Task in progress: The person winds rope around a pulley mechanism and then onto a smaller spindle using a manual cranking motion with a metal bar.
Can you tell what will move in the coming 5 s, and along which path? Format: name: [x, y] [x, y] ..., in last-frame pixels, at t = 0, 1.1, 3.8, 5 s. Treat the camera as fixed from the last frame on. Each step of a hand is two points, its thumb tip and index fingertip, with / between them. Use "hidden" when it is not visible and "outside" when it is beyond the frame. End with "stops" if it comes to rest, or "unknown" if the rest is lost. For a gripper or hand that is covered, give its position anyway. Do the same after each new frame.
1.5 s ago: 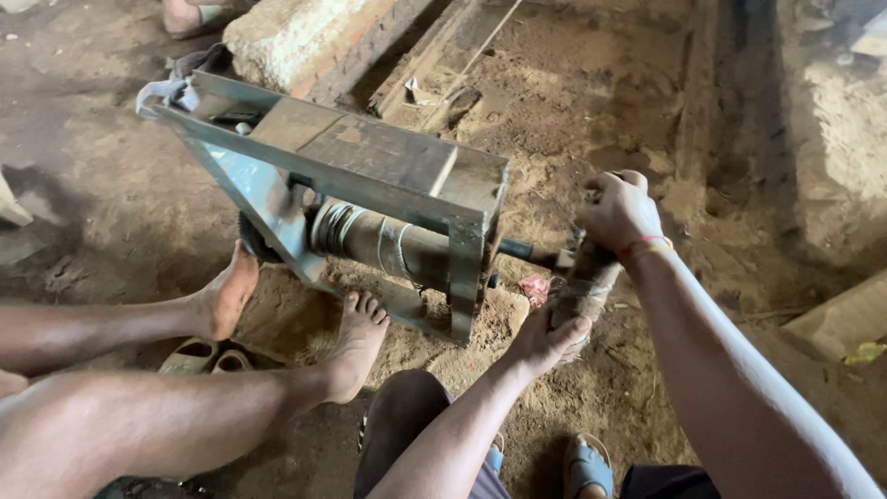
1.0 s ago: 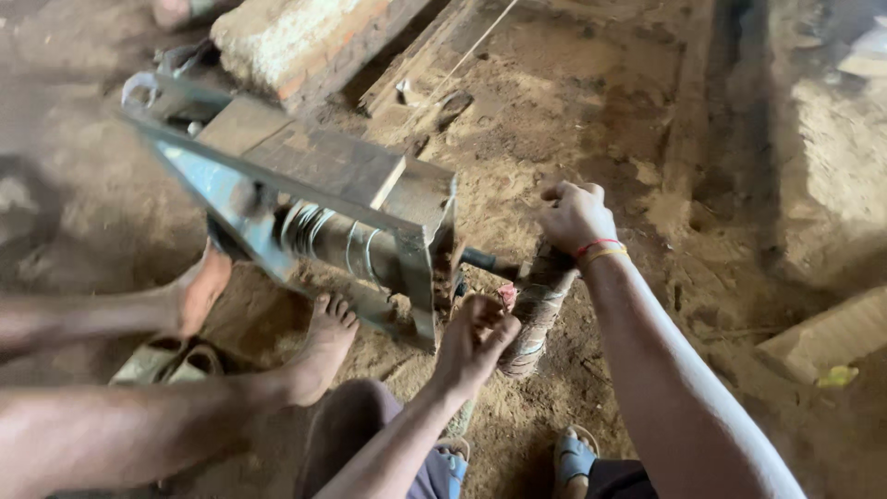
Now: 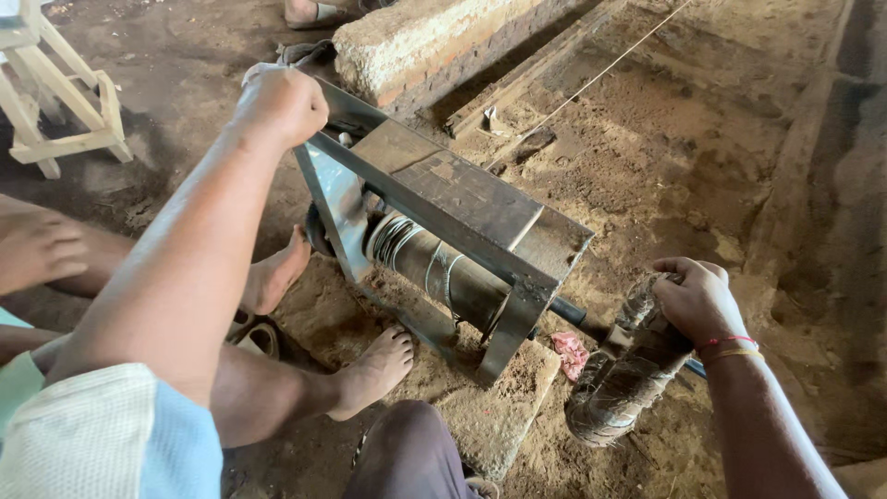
rope-wrapped crank wheel with metal handle: [631, 363] [630, 370] [610, 363] [635, 375]
grey cloth strap loop: [274, 67] [287, 76] [281, 93] [281, 93]
left hand: [311, 101]/[313, 108] [275, 77]/[273, 72] [580, 365]/[579, 343] [645, 469]/[609, 346]
right hand: [663, 286]/[658, 268] [661, 289]/[659, 271] [644, 271]/[638, 266] [639, 321]/[669, 279]

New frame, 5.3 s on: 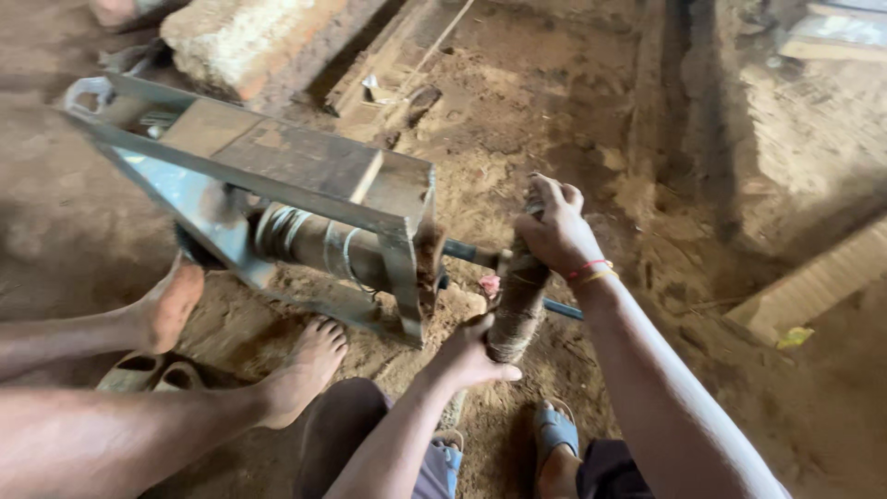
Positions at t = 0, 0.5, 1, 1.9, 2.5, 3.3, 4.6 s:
rope-wrapped crank wheel with metal handle: [524, 280] [520, 272] [527, 269] [524, 267] [527, 267] [526, 259] [526, 255]
left hand: [521, 376]/[501, 319] [524, 367]/[511, 326] [535, 359]/[515, 332] [515, 336]/[526, 313] [519, 323]/[526, 316] stops
right hand: [521, 221]/[535, 176] [519, 208]/[529, 174] [527, 198]/[531, 178] [525, 196]/[527, 175] [526, 191]/[526, 176] [529, 188]/[527, 174] [533, 186]/[530, 170]

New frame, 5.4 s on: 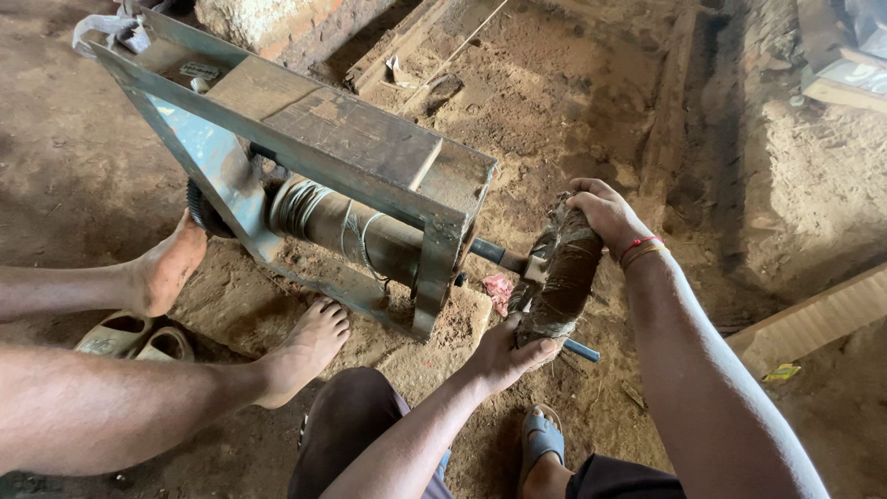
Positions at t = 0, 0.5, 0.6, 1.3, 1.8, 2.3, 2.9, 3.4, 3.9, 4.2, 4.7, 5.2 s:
left hand: [551, 346]/[549, 337] [552, 346]/[549, 343] [552, 346]/[550, 342] [548, 345]/[552, 337] [547, 343]/[547, 338] [553, 335]/[546, 332] [552, 342]/[552, 342] [538, 364]/[546, 341] [546, 351]/[546, 342] [553, 344]/[547, 348] [559, 329]/[550, 340] [554, 329]/[544, 344]
right hand: [572, 203]/[569, 185] [571, 202]/[567, 185] [571, 202]/[567, 185] [569, 201]/[565, 185] [562, 200]/[558, 187] [566, 203]/[559, 191] [575, 197]/[561, 193] [576, 195]/[561, 193] [574, 192]/[561, 192] [569, 193]/[564, 204] [568, 195]/[555, 201] [586, 186]/[602, 193]

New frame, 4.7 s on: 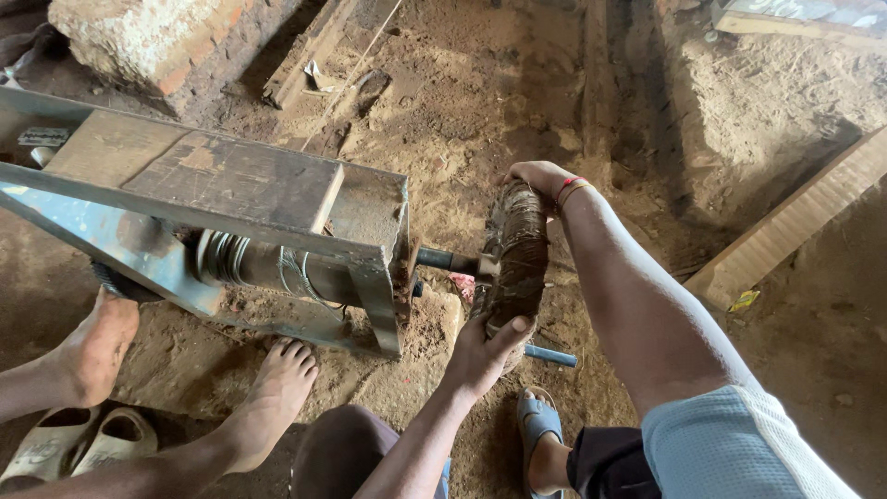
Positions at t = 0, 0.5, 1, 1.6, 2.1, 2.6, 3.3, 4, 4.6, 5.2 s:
left hand: [522, 326]/[517, 334] [516, 328]/[513, 340] [510, 315]/[515, 325] [522, 348]/[512, 331] [509, 386]/[473, 310] [494, 397]/[482, 305] [505, 393]/[482, 309] [510, 393]/[484, 321] [511, 393]/[477, 315] [509, 392]/[478, 312]
right hand: [509, 179]/[498, 186] [522, 170]/[541, 171] [490, 234]/[518, 180] [501, 225]/[521, 175] [503, 225]/[522, 179] [502, 224]/[519, 178] [501, 227]/[517, 180] [503, 209]/[512, 179] stops

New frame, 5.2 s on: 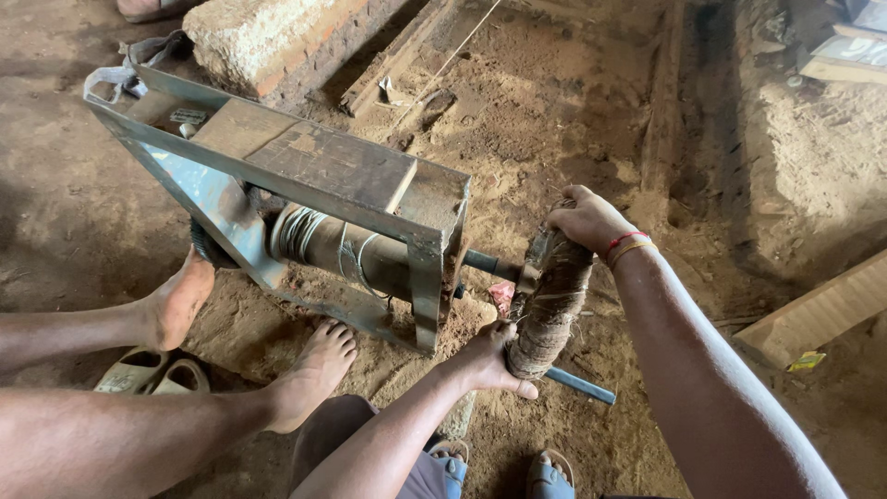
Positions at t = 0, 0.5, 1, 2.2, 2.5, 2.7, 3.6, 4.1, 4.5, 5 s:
left hand: [533, 400]/[511, 320] [535, 400]/[515, 300] [530, 364]/[538, 310] [548, 383]/[528, 305] [574, 372]/[551, 320] [572, 370]/[558, 327] [574, 368]/[561, 330] [569, 355]/[552, 328] [571, 350]/[552, 326] [565, 345]/[554, 325]
right hand: [551, 226]/[563, 195] [549, 224]/[562, 195] [551, 224]/[563, 195] [554, 214]/[554, 209] [555, 213]/[554, 209] [555, 213]/[553, 211] [554, 213]/[551, 206] [551, 214]/[547, 209] [569, 233]/[550, 224] [529, 239]/[567, 193]

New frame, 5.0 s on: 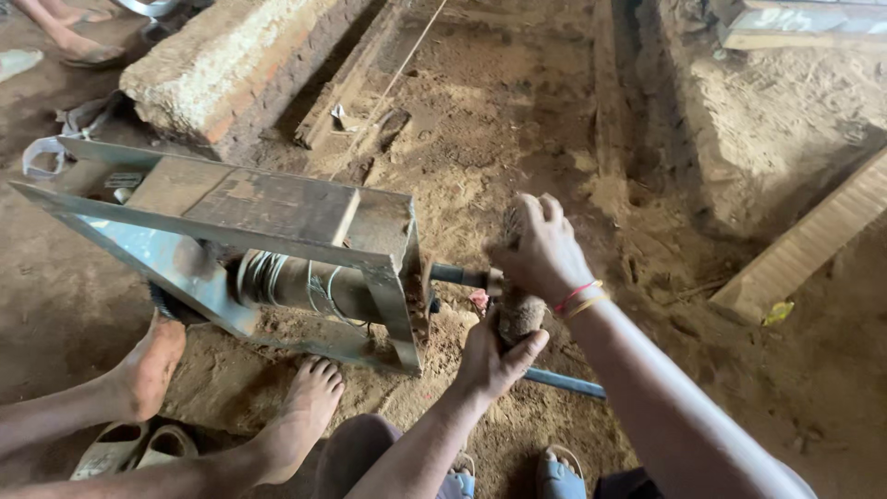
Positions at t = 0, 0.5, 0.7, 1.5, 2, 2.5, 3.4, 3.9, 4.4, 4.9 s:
left hand: [543, 335]/[532, 317] [549, 313]/[533, 297] [550, 310]/[525, 282] [535, 370]/[525, 344] [533, 360]/[522, 337] [522, 358]/[510, 298] [519, 338]/[513, 301] [509, 311]/[507, 295] [507, 339]/[499, 314] [493, 363]/[479, 333]
right hand: [494, 240]/[522, 190] [506, 232]/[511, 197] [510, 226]/[509, 198] [510, 213]/[509, 195] [508, 211]/[503, 204] [518, 205]/[515, 204] [568, 314]/[572, 314] [570, 286]/[582, 299] [571, 256]/[583, 266] [572, 242]/[582, 250]

